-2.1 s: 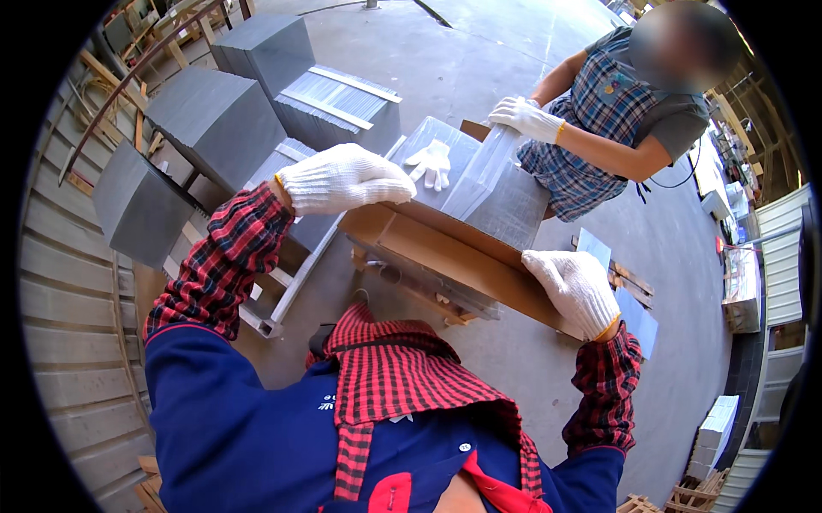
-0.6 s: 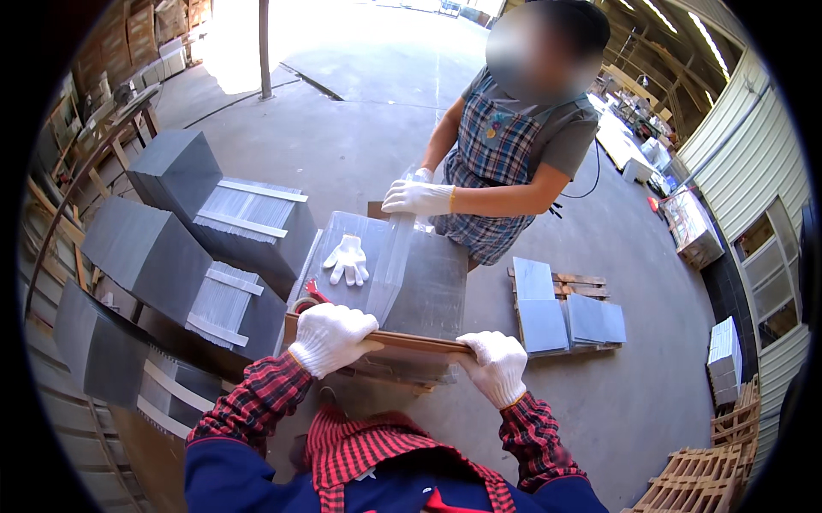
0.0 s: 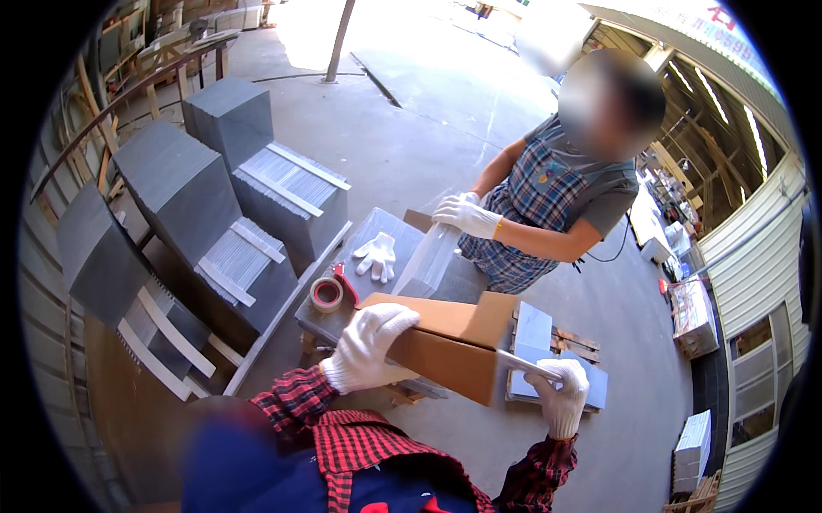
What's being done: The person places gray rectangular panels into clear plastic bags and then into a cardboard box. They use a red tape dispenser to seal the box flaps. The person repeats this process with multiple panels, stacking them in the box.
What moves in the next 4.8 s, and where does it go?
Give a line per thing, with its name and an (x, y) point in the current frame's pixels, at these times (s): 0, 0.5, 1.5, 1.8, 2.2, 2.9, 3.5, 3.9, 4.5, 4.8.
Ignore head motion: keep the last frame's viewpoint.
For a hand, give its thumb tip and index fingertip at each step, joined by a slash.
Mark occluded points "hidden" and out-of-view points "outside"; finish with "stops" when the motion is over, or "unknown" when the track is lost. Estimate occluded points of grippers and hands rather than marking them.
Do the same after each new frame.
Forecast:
white cardboard box: (450, 346) (438, 339) (460, 349) (461, 375) (513, 394) (594, 377) (563, 323) (528, 362) (526, 333) (510, 298)
left hand: (409, 360)/(410, 316) (375, 339)/(387, 323) (444, 359)/(444, 369) (472, 390)/(471, 396) (529, 439)/(528, 440) (549, 394)/(550, 391) (480, 244)/(489, 245) (477, 215)/(488, 218) (477, 207)/(486, 215) (487, 206)/(493, 212)
right hand: (532, 374)/(540, 364) (481, 362)/(493, 339) (473, 348)/(496, 319) (477, 375)/(505, 351) (544, 450)/(552, 453) (558, 463)/(556, 440) (495, 417)/(506, 416) (447, 440)/(464, 449) (417, 394)/(438, 401) (413, 335)/(438, 340)

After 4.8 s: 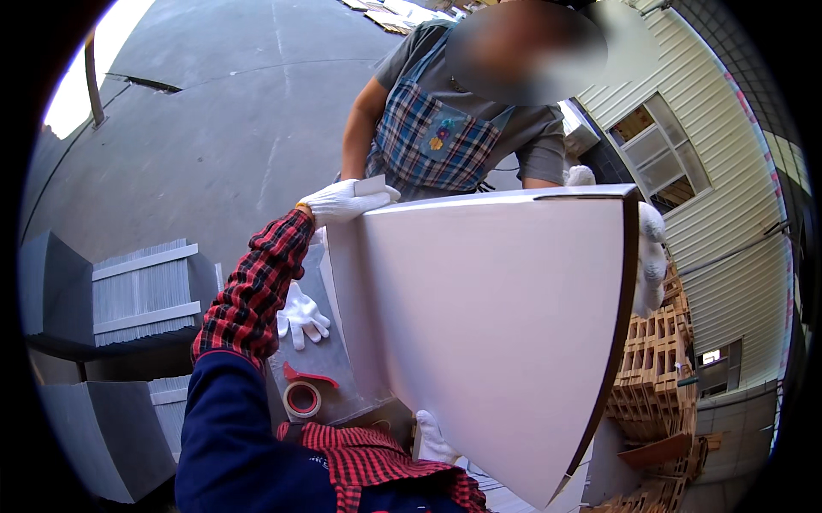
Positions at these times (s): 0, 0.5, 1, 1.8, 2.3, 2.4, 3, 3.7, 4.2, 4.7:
white cardboard box: (488, 314) (463, 288) (442, 274) (412, 277) (373, 305) (370, 303) (368, 303) (366, 297) (346, 298) (358, 308)
left hand: (388, 205)/(389, 199) (364, 203)/(352, 203) (358, 199)/(356, 191) (444, 215)/(429, 215) (379, 261)/(368, 265) (380, 261)/(369, 265) (371, 261)/(365, 226) (353, 251)/(328, 232) (311, 294)/(312, 282) (279, 390)/(274, 372)
right hand: (434, 405)/(451, 389) (395, 391)/(420, 371) (388, 387)/(410, 360) (380, 369)/(393, 361) (359, 378)/(370, 373) (370, 383)/(383, 373) (398, 339)/(405, 328) (376, 369)/(401, 309) (362, 379)/(358, 327) (366, 371)/(352, 352)

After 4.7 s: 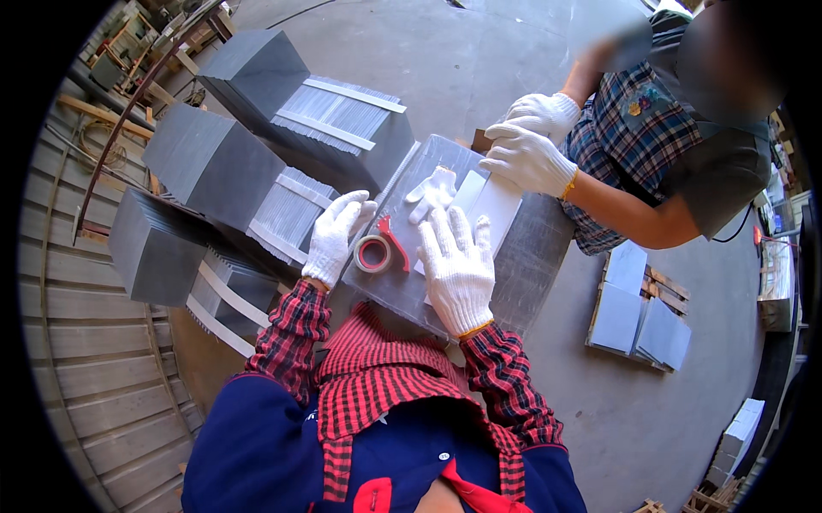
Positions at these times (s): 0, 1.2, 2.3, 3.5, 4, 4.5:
white cardboard box: (482, 218) (501, 213) stops
red tape dispenser: (379, 250) (388, 207) (379, 178) (471, 186) (467, 202) (447, 236)
left hand: (353, 203)/(366, 194) (328, 121)/(341, 133) (379, 96)/(388, 146) (515, 158)/(519, 157) (461, 196)/(482, 203) (436, 162)/(463, 153)
right hand: (429, 254)/(432, 225) (393, 220)/(411, 204) (399, 220)/(431, 189) (474, 256)/(512, 222) (481, 262)/(515, 228) (465, 289)/(503, 253)

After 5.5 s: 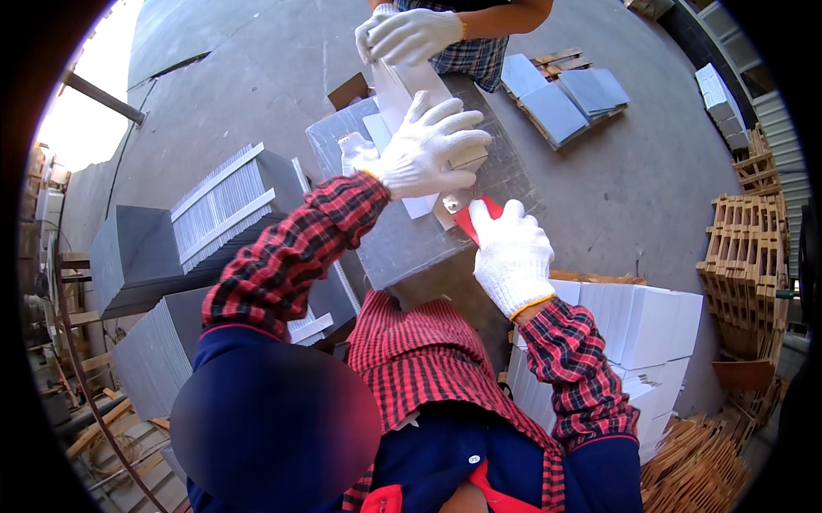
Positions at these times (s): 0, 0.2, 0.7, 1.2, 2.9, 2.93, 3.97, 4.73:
white cardboard box: (421, 128) (427, 122) (428, 125) (450, 133) (415, 148) (418, 146) (462, 120) (447, 126)
red tape dispenser: (473, 215) (470, 302) (370, 232) (381, 230) stops
left hand: (467, 181)/(483, 136) (474, 167)/(485, 151) (478, 187)/(471, 154) (457, 204)/(442, 192) (495, 210)/(458, 211) (495, 212)/(457, 211) (510, 180)/(503, 143) (443, 101)/(404, 94)
right hand: (489, 241)/(488, 218) (478, 299)/(480, 292) (391, 244)/(391, 231) (456, 136)/(499, 96) (473, 219)/(461, 215) (474, 217)/(462, 213) (495, 145)/(473, 126) (467, 139)/(459, 93)

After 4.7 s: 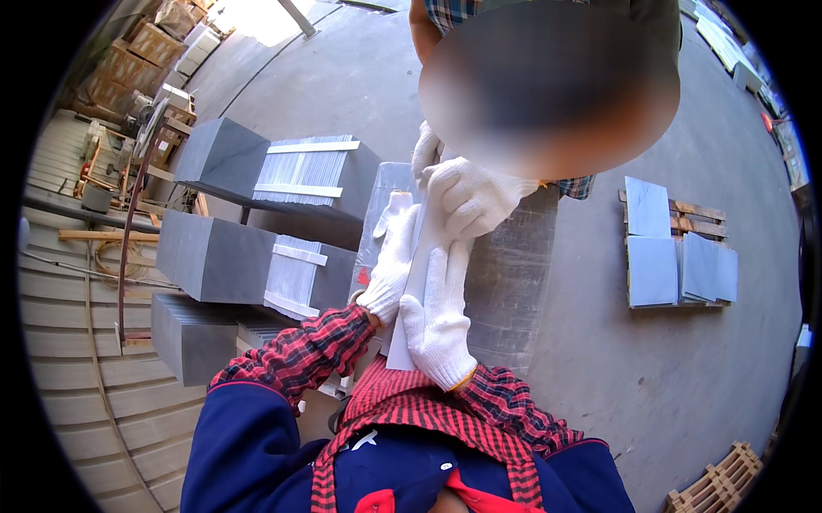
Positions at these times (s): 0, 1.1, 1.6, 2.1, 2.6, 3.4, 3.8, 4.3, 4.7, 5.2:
white cardboard box: (430, 263) (444, 274) (445, 275) (450, 266) (443, 266) (441, 237) stops
red tape dispenser: (362, 285) (362, 285) (362, 285) (369, 296) (366, 324) (352, 353) (319, 354) (291, 399) (360, 295) (386, 246)
left hand: (433, 241)/(418, 206) (404, 290)/(419, 290) (411, 313)/(439, 322) (405, 307)/(433, 316) (402, 304)/(421, 324) (351, 314)/(375, 320) (334, 269)/(364, 307) (313, 218)/(323, 249) (447, 96)/(454, 96) (475, 139)/(487, 140)
right hand: (407, 298)/(439, 247) (405, 326)/(457, 334) (408, 324)/(451, 336) (372, 309)/(393, 298) (373, 327)/(390, 312) (375, 382)/(416, 361) (358, 396)/(345, 374) (338, 439)/(331, 419) (384, 333)/(409, 301) (399, 285)/(432, 241)

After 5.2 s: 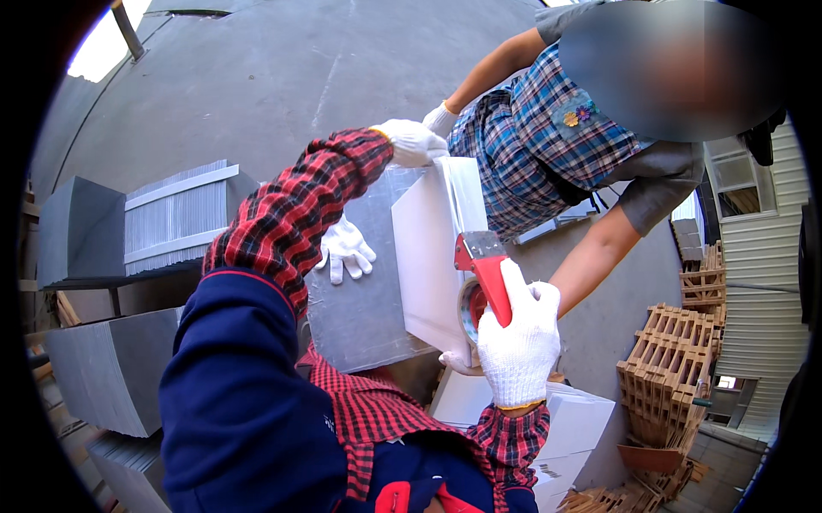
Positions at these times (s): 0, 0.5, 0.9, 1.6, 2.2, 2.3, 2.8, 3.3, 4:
white cardboard box: (439, 250) (439, 250) (439, 250) (439, 250) (439, 282) (441, 277) (435, 275) (441, 253) (443, 242)
red tape dispenser: (484, 285) (471, 286) (472, 295) (473, 445) (464, 436) (461, 424) (419, 435) (333, 314) (344, 334)
left hand: (435, 153)/(435, 150) (412, 170)/(419, 141) (348, 279)/(360, 271) (440, 276)/(503, 289) (433, 359)/(487, 319) (450, 365)/(487, 333) (475, 345)/(491, 346) (454, 347)/(478, 353) (454, 327)/(452, 294)
right hand: (489, 310)/(510, 266) (485, 311)/(503, 267) (490, 308)/(507, 261) (480, 451)/(503, 419) (453, 435)/(471, 408) (454, 425)/(468, 395) (422, 427)/(429, 419) (339, 342)/(349, 324) (460, 290)/(507, 262)

